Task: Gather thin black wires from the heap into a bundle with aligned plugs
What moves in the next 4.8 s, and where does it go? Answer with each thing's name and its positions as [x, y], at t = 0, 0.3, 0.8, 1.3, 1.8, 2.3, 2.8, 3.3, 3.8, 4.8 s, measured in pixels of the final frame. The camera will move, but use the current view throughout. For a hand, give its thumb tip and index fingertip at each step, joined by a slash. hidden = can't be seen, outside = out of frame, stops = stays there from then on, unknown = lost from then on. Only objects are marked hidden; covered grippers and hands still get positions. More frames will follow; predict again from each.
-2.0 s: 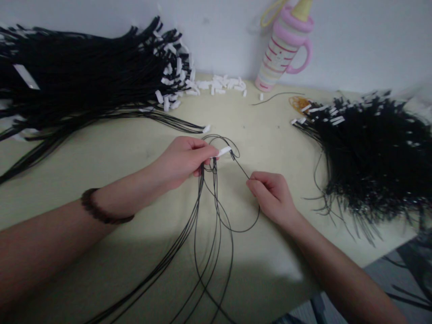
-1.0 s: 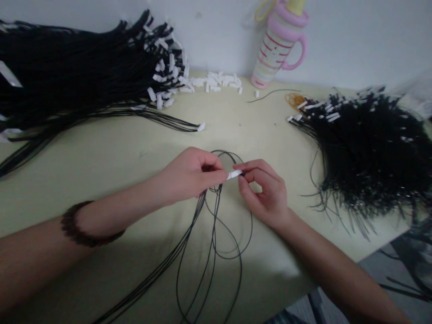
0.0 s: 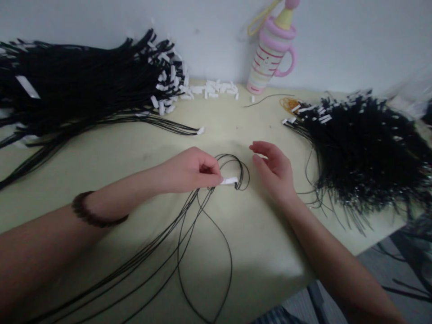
thin black wire harness with white plugs: [215, 191] [211, 175] [212, 173] [209, 165] [208, 164] [209, 167] [209, 168] [211, 169] [212, 171] [215, 179]
left hand: [222, 185]/[216, 191] [217, 163]/[210, 172] [217, 159]/[210, 169] [213, 151]/[214, 157] [212, 153]/[211, 158] [215, 154]/[210, 162] [215, 156]/[208, 164] [216, 158]/[212, 165] [217, 160]/[211, 168] [222, 169]/[220, 176]
right hand: [254, 157]/[253, 141] [220, 187]/[225, 198] [216, 181]/[216, 189] [260, 158]/[251, 151] [309, 130]/[303, 134] [236, 173]/[236, 182] [236, 172]/[235, 182] [237, 173]/[237, 184] [238, 174]/[242, 186] [238, 173]/[237, 182]

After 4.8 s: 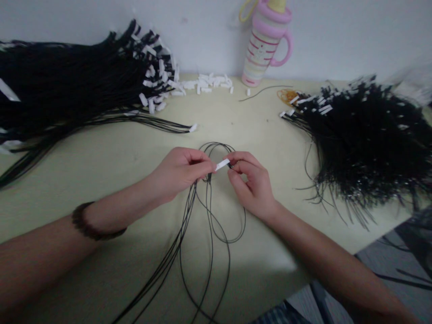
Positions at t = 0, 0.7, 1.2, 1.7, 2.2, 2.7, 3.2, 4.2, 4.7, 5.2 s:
thin black wire harness with white plugs: [208, 178] [194, 150] [204, 201] [203, 172] [199, 166] [198, 162] [194, 155] stops
left hand: [215, 167]/[214, 175] [196, 133]/[193, 142] [213, 195]/[208, 203] [212, 160]/[209, 169] [207, 153]/[202, 162] [206, 148]/[202, 156] [199, 142]/[196, 147] stops
right hand: [233, 172]/[231, 181] [234, 166]/[230, 163] [246, 154]/[241, 142] [204, 200]/[194, 197] [300, 121]/[295, 123] [237, 170]/[240, 182] [240, 173]/[242, 185] [241, 174]/[243, 186] [238, 177]/[241, 190] [240, 175]/[243, 187]

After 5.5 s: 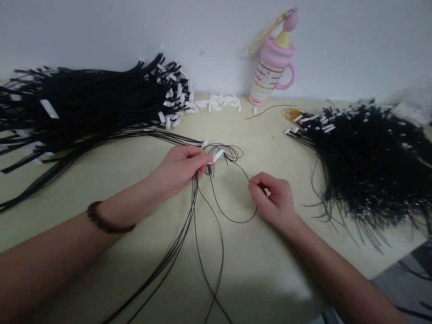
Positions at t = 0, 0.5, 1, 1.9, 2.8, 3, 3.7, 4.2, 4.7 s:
thin black wire harness with white plugs: [209, 172] [219, 190] [224, 200] [216, 181] [211, 180] [210, 177] [205, 173] stops
left hand: [213, 161]/[210, 168] [227, 181]/[223, 189] [233, 192]/[229, 198] [221, 170]/[220, 177] [218, 171]/[215, 179] [217, 164]/[213, 170] [214, 157]/[211, 163] [215, 158]/[214, 166] [215, 159]/[213, 167]
right hand: [252, 186]/[252, 194] [243, 187]/[240, 191] [248, 195]/[248, 203] [247, 184]/[243, 183] [268, 166]/[272, 154] [235, 187]/[232, 185] [203, 180]/[204, 182] [208, 182]/[209, 190] [208, 189]/[205, 187]

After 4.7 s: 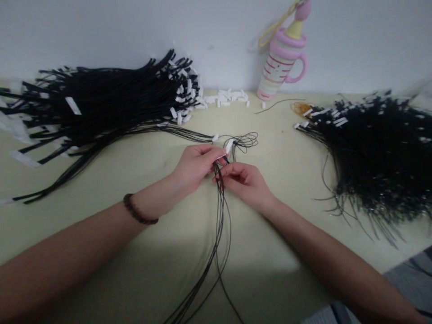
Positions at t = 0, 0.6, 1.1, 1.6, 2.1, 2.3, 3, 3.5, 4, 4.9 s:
thin black wire harness with white plugs: [221, 166] [221, 167] [219, 164] [219, 162] [217, 160] [218, 161] [218, 161] [218, 161] [218, 161] [213, 157]
left hand: [227, 151]/[225, 160] [227, 151]/[225, 160] [225, 150]/[223, 156] [225, 148]/[225, 154] [222, 147]/[223, 153] [223, 147]/[224, 153] [224, 148]/[225, 153] [223, 148]/[224, 152] [224, 148]/[223, 152] [219, 143]/[217, 146]
right hand: [221, 181]/[219, 179] [224, 181]/[226, 177] [367, 139]/[363, 134] [254, 157]/[248, 157] [249, 167]/[246, 175] [249, 167]/[246, 175] [250, 166]/[246, 174] [251, 166]/[247, 174] [250, 167]/[247, 175] [229, 151]/[228, 155]

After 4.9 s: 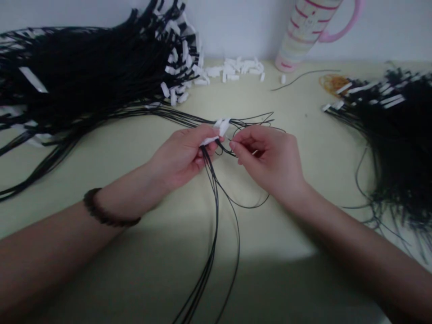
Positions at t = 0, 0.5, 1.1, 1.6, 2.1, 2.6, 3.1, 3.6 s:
thin black wire harness with white plugs: [213, 150] [213, 150] [216, 152] [219, 156] [190, 117] [223, 175] [236, 192] [232, 175]
left hand: [220, 132]/[217, 136] [219, 133]/[217, 137] [224, 136]/[223, 143] [226, 141]/[227, 148] [194, 88]/[194, 96] [232, 167]/[230, 176] [246, 193]/[244, 197] [243, 163]/[242, 172]
right hand: [233, 143]/[233, 148] [233, 139]/[230, 148] [237, 141]/[232, 146] [236, 145]/[230, 147] [243, 145]/[239, 147] [265, 138]/[255, 118] [269, 164]/[251, 161] [232, 189]/[227, 194]

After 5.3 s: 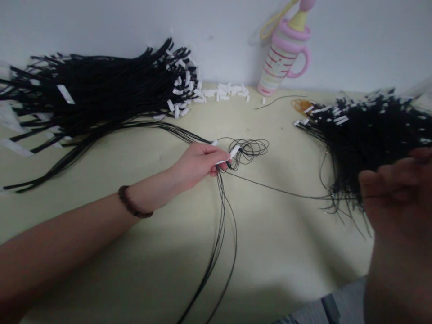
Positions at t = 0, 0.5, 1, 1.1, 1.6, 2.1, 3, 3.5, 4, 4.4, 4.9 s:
thin black wire harness with white plugs: [225, 168] [223, 166] [223, 167] [224, 167] [224, 167] [225, 170] [224, 171] [225, 169] [219, 154] [231, 190] [225, 175]
left hand: [233, 156]/[231, 164] [231, 154]/[229, 161] [231, 155]/[231, 162] [231, 155]/[231, 162] [231, 154]/[230, 162] [232, 157]/[234, 162] [232, 159]/[232, 167] [234, 158]/[233, 164] [225, 139]/[225, 145] [238, 187]/[238, 192] [234, 167]/[230, 175]
right hand: [414, 161]/[386, 148] [242, 159]/[239, 159] [238, 160]/[236, 161] [239, 160]/[236, 162] [240, 161]/[236, 160] [238, 165]/[234, 163] [240, 163]/[236, 162] [239, 162]/[235, 159] [251, 171]/[246, 172] [261, 141]/[254, 134] [225, 187]/[226, 198]

